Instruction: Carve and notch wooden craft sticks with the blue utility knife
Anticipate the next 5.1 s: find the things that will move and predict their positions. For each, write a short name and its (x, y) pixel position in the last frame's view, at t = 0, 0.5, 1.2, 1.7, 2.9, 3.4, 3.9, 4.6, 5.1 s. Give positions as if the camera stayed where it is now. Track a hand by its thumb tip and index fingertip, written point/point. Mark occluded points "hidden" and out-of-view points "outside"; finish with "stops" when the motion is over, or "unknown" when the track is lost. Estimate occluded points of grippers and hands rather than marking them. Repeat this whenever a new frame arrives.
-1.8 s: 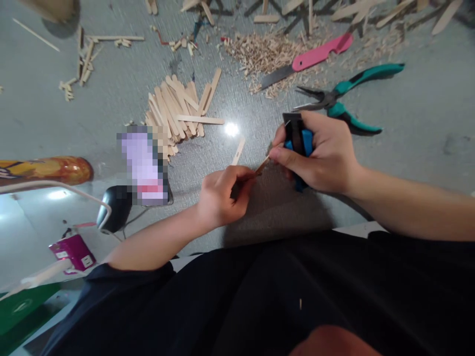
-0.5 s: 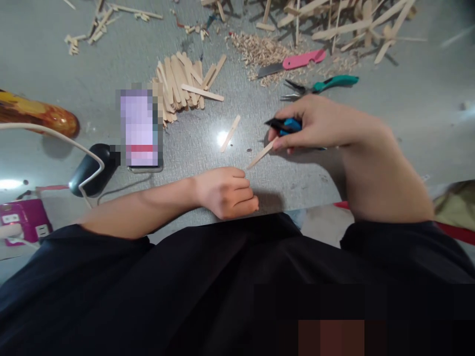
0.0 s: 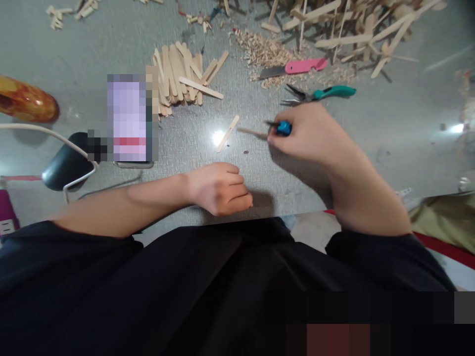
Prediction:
blue utility knife: (282, 128) (275, 142) (296, 148) (298, 164) (292, 168) (292, 169) (304, 163) (287, 132) (287, 135)
plain wooden craft stick: (255, 133) (257, 158) (259, 150) stops
left hand: (255, 201)/(239, 197) (252, 167)/(241, 168) (244, 178)/(256, 160) (243, 178)/(263, 156) (246, 179)/(263, 155) (247, 180)/(264, 154) (246, 177)/(265, 156) (248, 177)/(262, 157) (248, 175)/(259, 158)
right hand: (275, 135)/(283, 141) (272, 152)/(273, 155) (269, 123)/(281, 130) (263, 150)/(277, 156) (267, 149)/(269, 156) (268, 152)/(269, 153) (275, 156)/(278, 165) (263, 130)/(274, 132) (263, 123)/(269, 132)

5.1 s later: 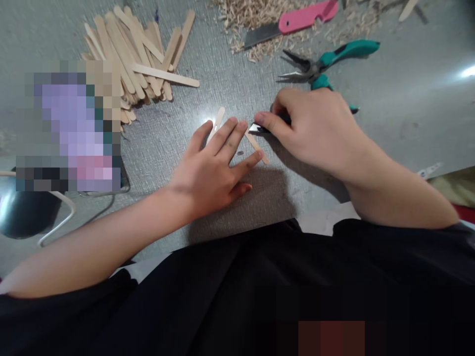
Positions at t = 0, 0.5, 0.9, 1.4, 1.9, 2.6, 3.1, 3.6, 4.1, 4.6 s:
blue utility knife: (288, 123) (299, 132) (294, 148) (294, 152) (295, 152) (312, 164) (317, 156) (288, 148) (262, 161) (269, 165)
plain wooden craft stick: (257, 146) (256, 141) (255, 139) (253, 137) (254, 137) (256, 137) (255, 138) (232, 98) (220, 116) (218, 115)
left hand: (247, 179)/(257, 155) (244, 184)/(264, 147) (245, 187)/(265, 145) (245, 185)/(265, 146) (244, 184)/(266, 152) (245, 182)/(265, 152) (246, 180)/(260, 151) (226, 121)/(213, 128) (232, 129)/(223, 157) (238, 129)/(226, 156)
right hand: (257, 112)/(265, 120) (268, 138)/(283, 137) (270, 142)/(275, 142) (270, 143)/(276, 147) (270, 145)/(278, 147) (285, 155)/(280, 153) (290, 148)/(289, 160) (249, 112)/(255, 134) (233, 137)/(240, 150) (225, 135)/(239, 155)

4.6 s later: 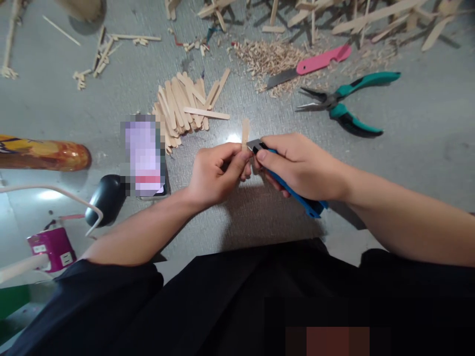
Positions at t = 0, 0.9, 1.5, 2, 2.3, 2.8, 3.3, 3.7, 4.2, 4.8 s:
blue utility knife: (288, 182) (278, 173) (278, 185) (286, 181) (283, 171) (279, 164) (286, 176) (288, 175) (294, 132) (303, 146)
plain wooden craft stick: (245, 141) (244, 139) (244, 147) (245, 144) (243, 139) (247, 137) (245, 144) (245, 143) (251, 153) (250, 155)
left hand: (262, 153)/(250, 172) (251, 150)/(248, 164) (249, 153)/(241, 174) (246, 149)/(244, 171) (245, 147)/(247, 161) (246, 154)/(250, 156) (247, 153)/(245, 168) (249, 151)/(245, 163) (247, 156)/(242, 163) (244, 155)/(239, 161)
right hand: (250, 156)/(261, 173) (254, 155)/(267, 167) (253, 162)/(264, 172) (244, 161)/(257, 173) (250, 151)/(260, 166) (256, 152)/(272, 160) (246, 156)/(263, 168) (243, 159)/(263, 171) (263, 134)/(264, 131) (256, 163)/(278, 163)

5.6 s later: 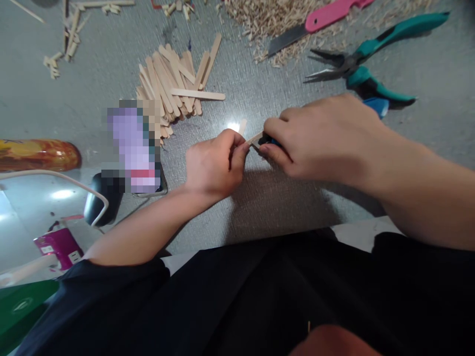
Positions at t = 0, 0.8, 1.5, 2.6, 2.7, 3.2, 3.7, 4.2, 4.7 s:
blue utility knife: (315, 126) (312, 131) (306, 125) (301, 125) (302, 125) (299, 127) (302, 124) (300, 125) (298, 128)
plain wooden craft stick: (251, 141) (249, 139) (243, 132) (239, 132) (238, 132) (236, 129) (237, 132) (237, 129) (235, 128)
left hand: (246, 142)/(238, 151) (244, 146)/(235, 153) (240, 135)/(231, 147) (240, 142)/(229, 150) (239, 142)/(228, 150) (238, 141)/(226, 151) (235, 139)/(226, 146) (238, 136)/(226, 146) (233, 138)/(222, 146)
right hand: (263, 146)/(268, 138) (256, 146)/(265, 135) (254, 137)/(260, 127) (247, 141)/(256, 126) (249, 140)/(255, 124) (248, 139)/(250, 127) (245, 140)/(252, 123) stops

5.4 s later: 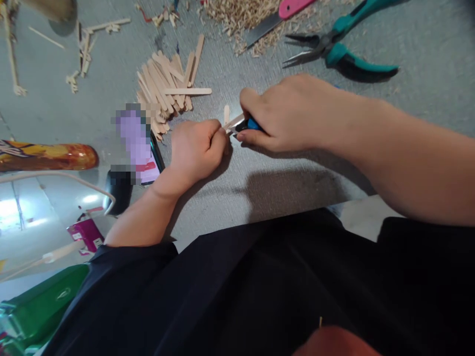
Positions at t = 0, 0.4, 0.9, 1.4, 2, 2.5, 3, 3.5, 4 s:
blue utility knife: (267, 121) (292, 85) (311, 154) (318, 162) (322, 164) (340, 166) (341, 153) (327, 164) (337, 168)
plain wooden craft stick: (241, 144) (251, 159) (263, 156) (270, 153) stops
right hand: (236, 138)/(244, 111) (251, 93)/(273, 105) (284, 148)/(291, 154) (283, 158)/(292, 164) (289, 161)/(295, 163) (299, 167)/(292, 164) (279, 155)/(298, 168) (281, 156)/(299, 167) (289, 160)/(295, 163)

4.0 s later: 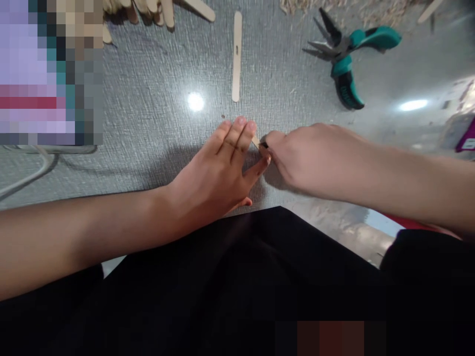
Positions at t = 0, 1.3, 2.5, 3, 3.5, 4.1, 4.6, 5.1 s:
blue utility knife: (315, 173) (314, 149) hidden (318, 110) (274, 113) (299, 123) (284, 142) (288, 151)
plain wooden craft stick: (258, 144) (260, 149) (258, 151) (257, 141) (262, 141) (289, 62) (258, 69) (255, 86)
left hand: (245, 194)/(267, 154) (252, 193)/(266, 160) (259, 190)/(265, 162) (252, 118)/(241, 126) (247, 158)/(233, 156) (274, 159)/(262, 122) (261, 124)/(242, 125) (250, 125)/(241, 134)
right hand: (277, 157)/(276, 161) (278, 152)/(285, 148) (322, 145)/(303, 157) (278, 109)/(287, 122) (263, 132)/(261, 131) (254, 104)/(276, 110) (249, 114)/(261, 126) (242, 117)/(251, 128)

